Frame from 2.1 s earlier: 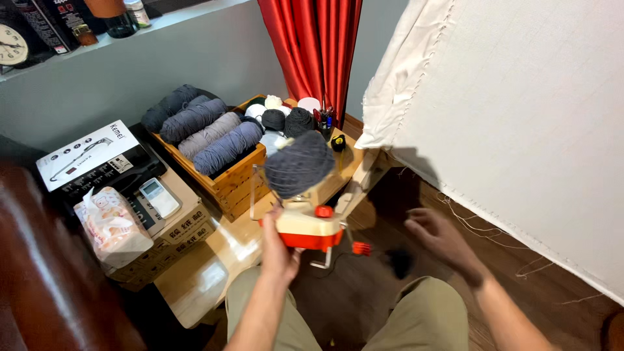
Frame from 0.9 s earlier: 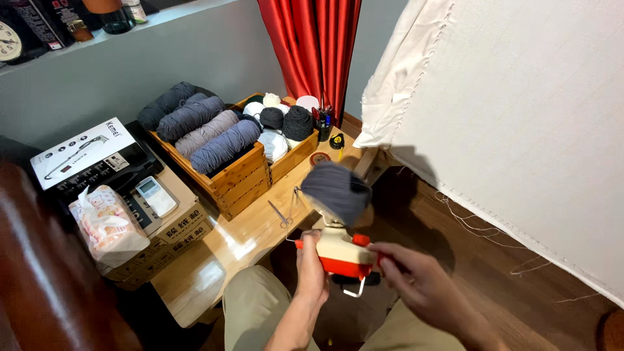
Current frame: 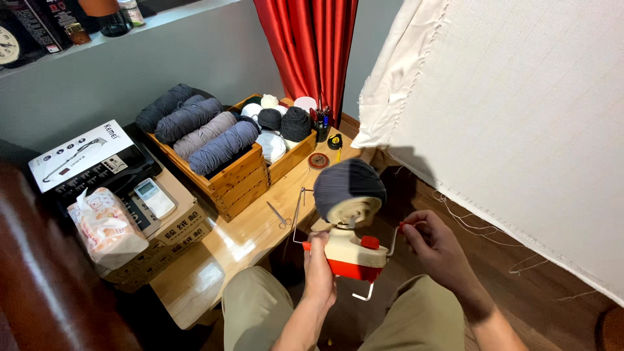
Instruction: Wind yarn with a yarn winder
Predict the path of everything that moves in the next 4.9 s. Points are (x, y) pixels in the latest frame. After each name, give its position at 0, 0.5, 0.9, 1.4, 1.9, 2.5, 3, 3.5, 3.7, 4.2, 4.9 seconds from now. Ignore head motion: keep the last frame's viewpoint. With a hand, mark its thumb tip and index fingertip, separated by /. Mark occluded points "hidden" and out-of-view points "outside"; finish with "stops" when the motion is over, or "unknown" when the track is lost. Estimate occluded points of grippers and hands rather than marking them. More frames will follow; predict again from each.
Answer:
red and cream yarn winder with dark gray yarn: (347, 240) (347, 241) (344, 237) (347, 240) (359, 249) (363, 261) (372, 281) (365, 270) (359, 267) (352, 256) (351, 253)
left hand: (326, 237)/(329, 240) (327, 238)/(326, 240) (322, 236)/(322, 238) (325, 239)/(327, 238) (342, 242)/(338, 235) (351, 250)/(354, 247) (366, 267)/(357, 259) (356, 256)/(345, 253) (352, 251)/(340, 247) (335, 243)/(332, 242) (329, 240)/(333, 241)
right hand: (405, 229)/(404, 229) (398, 266)/(396, 264) (393, 290)/(398, 294) (396, 287)/(397, 287) (411, 250)/(411, 245) (409, 207)/(399, 184) (373, 222)/(366, 230) (357, 222)/(366, 232) (360, 225)/(369, 234) (376, 239)/(363, 231) (384, 248)/(399, 198)

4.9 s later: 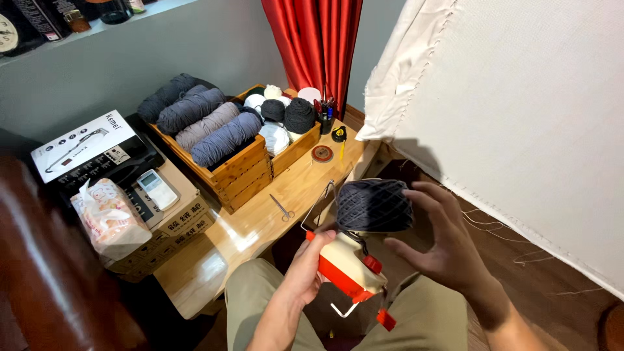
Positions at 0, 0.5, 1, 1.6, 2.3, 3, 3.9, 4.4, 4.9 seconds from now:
red and cream yarn winder with dark gray yarn: (355, 248) (356, 253) (354, 248) (347, 248) (343, 243) (345, 251) (361, 265) (365, 264) (368, 283)
left hand: (333, 234)/(337, 235) (337, 239)/(338, 231) (339, 236)/(335, 233) (333, 235)/(332, 229) (322, 227)/(330, 223) (320, 236)/(327, 229) (343, 254)/(343, 240) (354, 259)/(331, 250) (363, 265)/(338, 254)
right hand: (389, 244)/(406, 194) (391, 251)/(390, 191) (392, 234)/(395, 204) (419, 254)/(410, 258) (420, 262)/(439, 252) (363, 246)/(358, 245) (363, 247)/(361, 239) (406, 254)/(401, 251) (349, 243)/(354, 236)

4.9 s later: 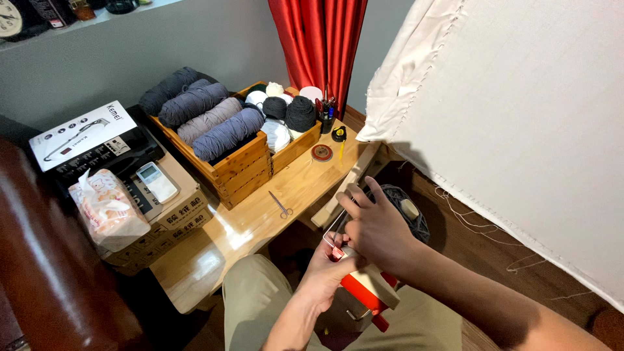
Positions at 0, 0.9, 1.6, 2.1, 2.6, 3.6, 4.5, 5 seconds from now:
red and cream yarn winder with dark gray yarn: (369, 278) (351, 251) (361, 267) (330, 233) (342, 240) (315, 245) (239, 198) (241, 187)
left hand: (364, 260)/(339, 248) (344, 243)/(332, 235) (355, 259)/(344, 245) (320, 226)/(312, 218) (331, 229)/(321, 226) (301, 233)/(303, 231) (222, 197)/(230, 193) (228, 189)/(235, 183)
right hand: (351, 238)/(355, 232) (427, 217)/(409, 212) (381, 152)/(365, 155) (463, 203)/(448, 201) (361, 241)/(356, 225) (372, 251)/(373, 256) (296, 209)/(290, 208) (297, 220)/(301, 215)

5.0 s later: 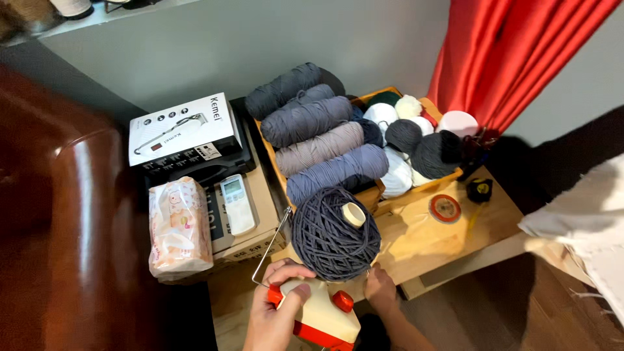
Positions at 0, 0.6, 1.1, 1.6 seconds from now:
red and cream yarn winder with dark gray yarn: (322, 289) (308, 275) (300, 268) (325, 265)
small metal scissors: hidden (360, 265) (356, 263) (382, 270)
left hand: (304, 289)/(314, 280) (291, 275)/(301, 264) (284, 271)/(293, 261) (314, 267)/(320, 257)
right hand: (368, 279)/(373, 272) (369, 275)/(373, 271) (350, 275)/(352, 277) (410, 276)/(385, 303)

